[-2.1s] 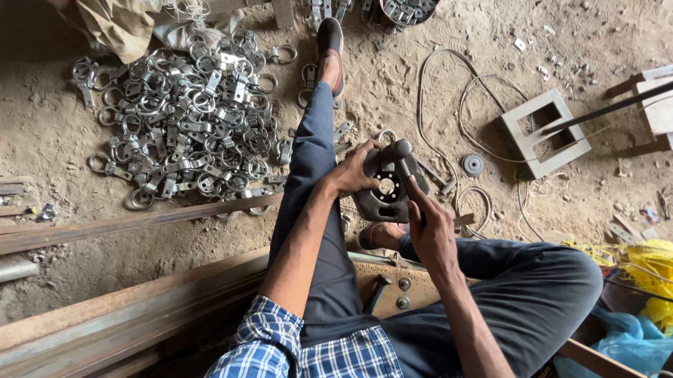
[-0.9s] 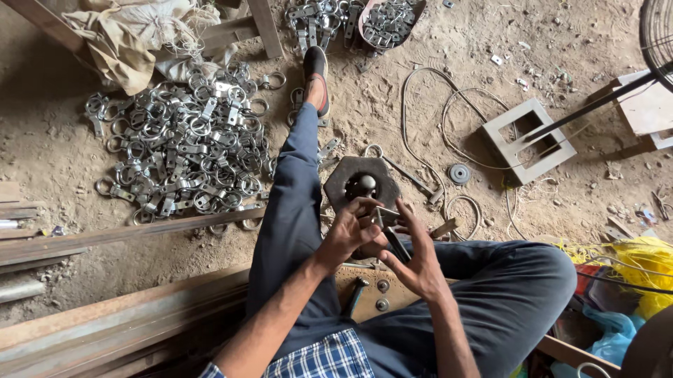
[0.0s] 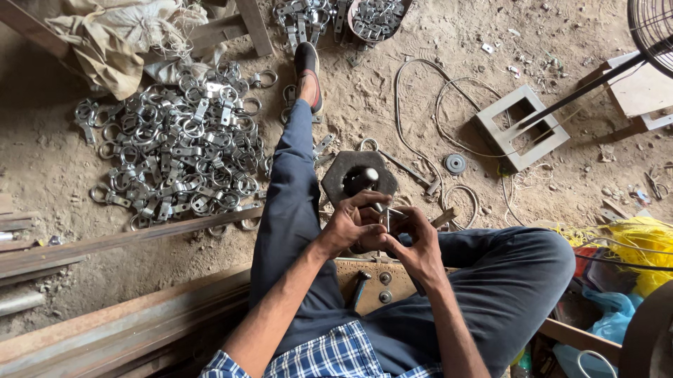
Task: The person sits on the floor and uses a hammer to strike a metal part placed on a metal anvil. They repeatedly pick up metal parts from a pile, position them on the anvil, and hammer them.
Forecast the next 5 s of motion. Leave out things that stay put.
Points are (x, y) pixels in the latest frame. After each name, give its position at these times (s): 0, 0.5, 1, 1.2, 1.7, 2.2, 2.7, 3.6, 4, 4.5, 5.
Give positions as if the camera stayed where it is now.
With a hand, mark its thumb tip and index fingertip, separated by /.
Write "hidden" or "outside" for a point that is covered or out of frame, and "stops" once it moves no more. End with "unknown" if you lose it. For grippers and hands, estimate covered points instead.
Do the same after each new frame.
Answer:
small metal plate with holes: (388, 219) (388, 218) (388, 218) (387, 219) (387, 220) (387, 219) (386, 217) (393, 212) (436, 187) hidden hidden
thin metal pin: (395, 211) (395, 211) (392, 209) (392, 209) (391, 210) (391, 210) (390, 213) (381, 204) (358, 186) (348, 182) (353, 182)
left hand: (383, 231)/(389, 200) (383, 224)/(390, 206) (382, 224)/(389, 209) (381, 224)/(385, 209) (381, 225)/(383, 209) (381, 224)/(383, 208) (387, 231)/(391, 208) (379, 214)/(383, 205) (350, 185)/(354, 179) (337, 181)/(342, 174) (351, 191)/(345, 170)
right hand: (378, 239)/(394, 211) (379, 234)/(395, 207) (381, 233)/(395, 208) (382, 234)/(392, 209) (381, 234)/(391, 208) (381, 234)/(391, 207) (394, 222)/(392, 211) (407, 215)/(396, 212) (450, 197)/(444, 197) (470, 79)/(456, 72) (430, 180)/(417, 170)

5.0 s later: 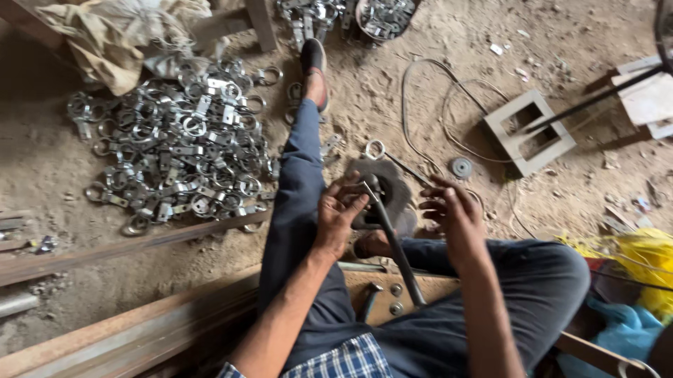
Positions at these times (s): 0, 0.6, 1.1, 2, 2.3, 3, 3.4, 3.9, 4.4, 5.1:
thin metal pin: (367, 189) (398, 213) stops
left hand: (365, 199)/(358, 176) (392, 215)/(393, 207) (395, 219)/(395, 209) (396, 222)/(397, 214) stops
right hand: (447, 190)/(433, 179) (401, 218)/(400, 212) (405, 215)/(404, 209) (405, 220)/(403, 217) (405, 220)/(404, 217) (405, 217)/(402, 212) (409, 216)/(402, 212) (405, 218)/(404, 214) stops

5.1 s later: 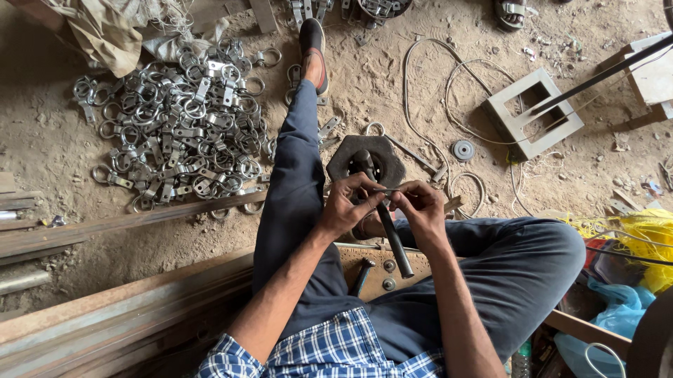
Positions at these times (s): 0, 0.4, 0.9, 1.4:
right hand: (393, 197)/(394, 197) (394, 198)/(393, 191) (399, 192)/(396, 185) (402, 193)/(398, 181)

